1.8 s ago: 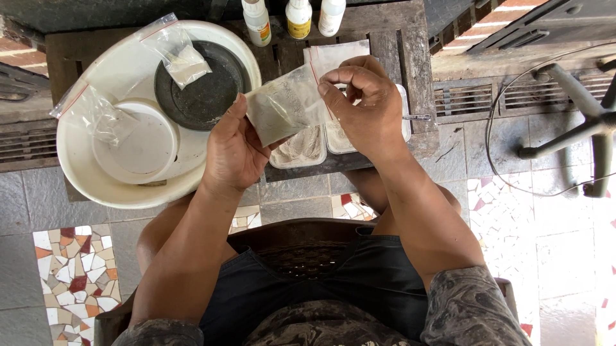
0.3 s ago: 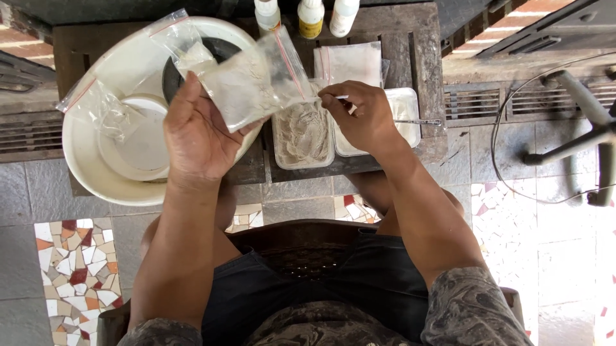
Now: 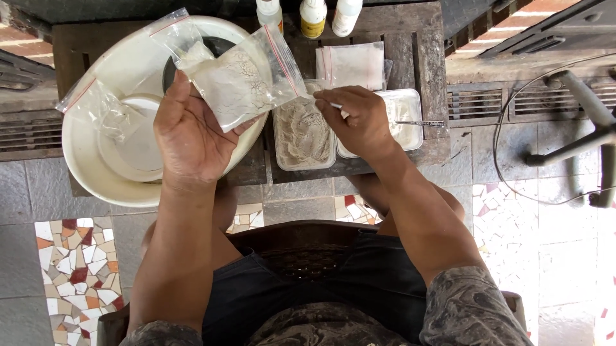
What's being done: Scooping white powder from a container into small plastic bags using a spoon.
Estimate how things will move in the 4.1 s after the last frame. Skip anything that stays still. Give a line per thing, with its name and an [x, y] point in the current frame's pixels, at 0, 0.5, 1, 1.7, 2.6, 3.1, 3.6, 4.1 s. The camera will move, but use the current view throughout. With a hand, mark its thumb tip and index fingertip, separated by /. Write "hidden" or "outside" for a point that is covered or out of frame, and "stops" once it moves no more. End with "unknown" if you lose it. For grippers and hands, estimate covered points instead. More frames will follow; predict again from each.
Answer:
white plastic spoon: [321, 100] [306, 103] [303, 108] [310, 105] [310, 103] [314, 101] [314, 103] [323, 104]
left hand: [177, 70]/[222, 56] [181, 76]/[217, 53] [179, 76]/[218, 55] [178, 77]/[218, 53] [174, 76]/[213, 49] stops
right hand: [317, 99]/[316, 94] [301, 111]/[301, 105] [302, 116]/[301, 111] [309, 110]/[306, 107] [309, 106]/[305, 102] [311, 102]/[309, 96] [310, 107]/[308, 102] [323, 109]/[321, 105]

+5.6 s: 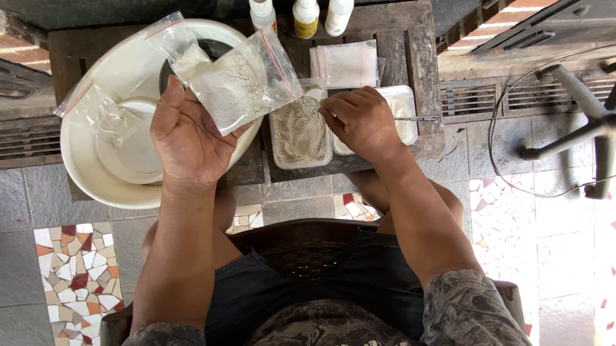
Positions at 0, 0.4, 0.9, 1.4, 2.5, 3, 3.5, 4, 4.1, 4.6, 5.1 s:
white plastic spoon: [323, 101] [323, 100] [321, 97] [313, 111] [295, 119] [291, 138] [291, 152] [294, 157] [295, 156] [309, 150] [321, 143]
right hand: [322, 108]/[323, 108] [321, 102]/[324, 101] [322, 95]/[323, 96] [317, 110]/[330, 125] [290, 120]/[292, 116] [288, 139]/[291, 138] [288, 159]/[296, 158] [298, 163]/[293, 160] [299, 160]/[295, 157] [311, 147]/[304, 148] [322, 143]/[318, 146]

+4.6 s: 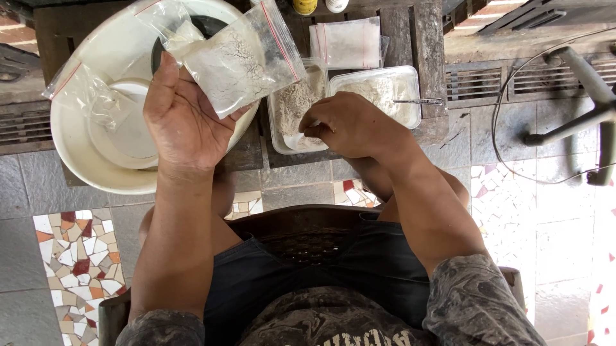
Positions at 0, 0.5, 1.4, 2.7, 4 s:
white plastic spoon: [307, 134] [320, 126] [330, 119] [331, 116] [326, 83]
right hand: [310, 131]/[303, 131] [321, 127]/[316, 129] [332, 116]/[327, 122] [325, 124]/[330, 127] [331, 86]/[333, 84]

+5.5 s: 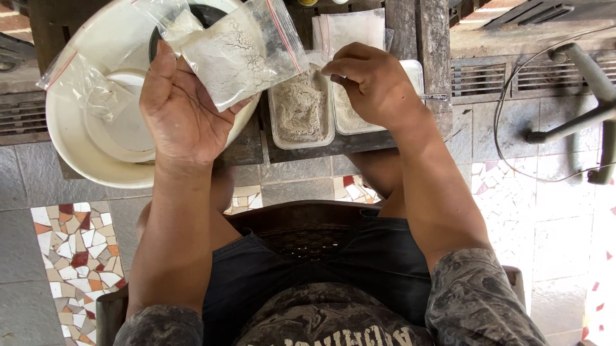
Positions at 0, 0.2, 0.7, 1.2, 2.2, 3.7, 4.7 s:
clear zip bag of white powder: [244, 54] [243, 53] [243, 53] [243, 54] [245, 53] [245, 53] [257, 65]
white plastic spoon: [329, 67] [328, 70] [328, 78] [325, 79] [324, 77] [331, 71] [412, 41]
left hand: [163, 49]/[206, 21] [163, 48]/[208, 21] [163, 49]/[205, 17] [164, 49]/[203, 19] [167, 49]/[207, 17] [169, 49]/[215, 23] [191, 55]/[228, 39]
right hand: [340, 75]/[324, 74] [340, 77]/[329, 77] [334, 79]/[327, 77] [330, 81]/[324, 78] [331, 82]/[322, 81] [337, 69]/[331, 68] [478, 23]/[462, 23]

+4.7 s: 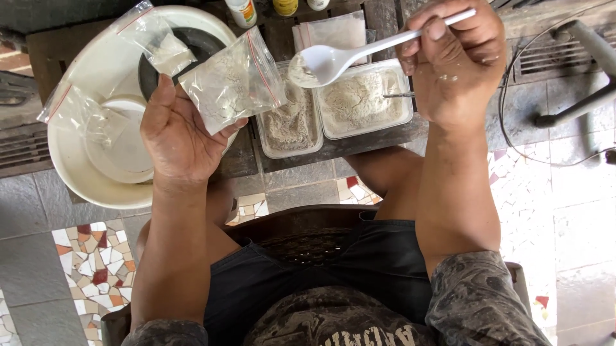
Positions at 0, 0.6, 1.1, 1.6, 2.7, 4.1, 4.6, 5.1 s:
clear zip bag of white powder: [233, 83] [243, 92] [256, 94] [256, 95] [225, 79] [225, 79] [233, 78] [242, 88]
white plastic spoon: [373, 47] [361, 54] [317, 65] [332, 51] [303, 95] [320, 71] [374, 36] [360, 45]
left hand: [166, 80]/[203, 61] [180, 83]/[223, 69] [186, 81]/[245, 73] [192, 83]/[245, 73] [150, 78]/[193, 46] [152, 76]/[192, 45] [165, 72]/[208, 54] [178, 75]/[231, 64]
right hand: [433, 24]/[421, 24] [401, 32]/[400, 32] [357, 56]/[344, 57] [379, 32]/[369, 34] [319, 78]/[314, 89] [337, 58]/[331, 62] [428, 9]/[422, 18] [408, 20]/[402, 22]

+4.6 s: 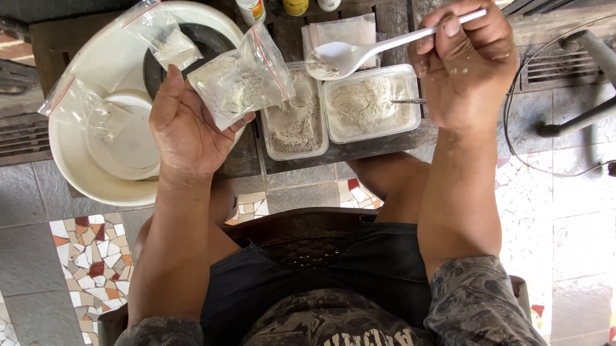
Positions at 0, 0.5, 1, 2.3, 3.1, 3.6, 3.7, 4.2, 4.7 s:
clear zip bag of white powder: [242, 79] [251, 89] [268, 92] [256, 80] [256, 83] [270, 95] stops
white plastic spoon: [390, 43] [375, 51] [348, 65] [361, 40] [361, 45] [347, 64] stops
left hand: [173, 70]/[217, 53] [186, 74]/[240, 64] [197, 75]/[257, 68] [195, 75]/[236, 62] [194, 74]/[234, 65] [210, 79]/[261, 77] [209, 78]/[264, 72] [207, 79]/[263, 70] [204, 79]/[264, 69]
right hand: [448, 18]/[440, 27] [427, 29]/[420, 30] [384, 48]/[375, 51] [411, 35]/[404, 36] [406, 24]/[402, 30] [384, 60]/[376, 61] [387, 58]/[380, 62] [390, 58]/[375, 61] [390, 56]/[381, 56]

